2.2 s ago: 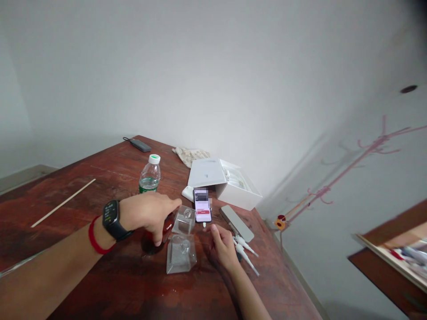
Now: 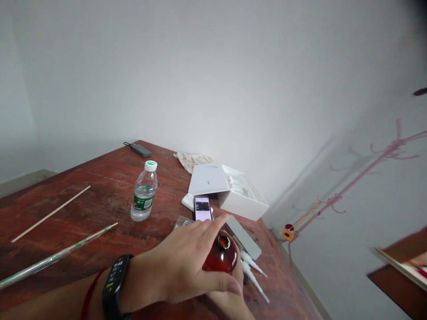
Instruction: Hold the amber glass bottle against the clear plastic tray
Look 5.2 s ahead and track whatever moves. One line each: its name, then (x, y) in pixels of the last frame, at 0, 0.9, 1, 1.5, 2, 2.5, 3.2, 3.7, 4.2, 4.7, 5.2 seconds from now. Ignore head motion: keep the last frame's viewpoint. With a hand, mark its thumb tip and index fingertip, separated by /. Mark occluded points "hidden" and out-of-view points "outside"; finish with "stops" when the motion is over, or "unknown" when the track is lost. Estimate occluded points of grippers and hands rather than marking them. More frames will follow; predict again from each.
amber glass bottle: (221, 254) (199, 260) (198, 260) (209, 253) (209, 246) (209, 246) (212, 251) (211, 249) stops
small clear plastic tray: (183, 225) (180, 232) (176, 232) (177, 234) (176, 231) (174, 231) (176, 234) (174, 233) stops
left hand: (234, 290)/(225, 217) (166, 247)/(183, 222) (162, 247)/(181, 222) (161, 248)/(177, 220) (167, 248)/(175, 217) (164, 246)/(177, 216) (167, 246)/(182, 227) (167, 245)/(182, 224) (167, 247)/(182, 227) stops
right hand: (196, 281)/(221, 236) (186, 286)/(210, 237) (185, 286)/(209, 239) (192, 268)/(215, 231) (195, 261)/(215, 229) (200, 264)/(211, 229) (205, 271)/(208, 233) (205, 268)/(206, 230) (207, 270)/(204, 229) stops

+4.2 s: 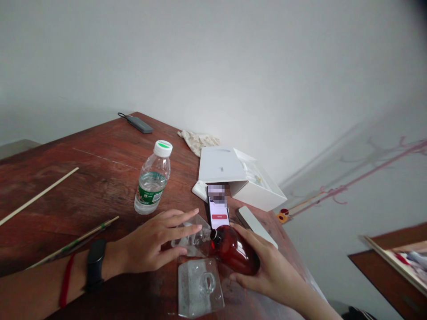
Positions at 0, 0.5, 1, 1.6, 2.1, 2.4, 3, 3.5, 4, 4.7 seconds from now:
right hand: (231, 275)/(225, 227) (233, 276)/(225, 225) (235, 276)/(223, 225) (236, 278)/(224, 223) (236, 278)/(225, 223) (236, 277)/(226, 223) stops

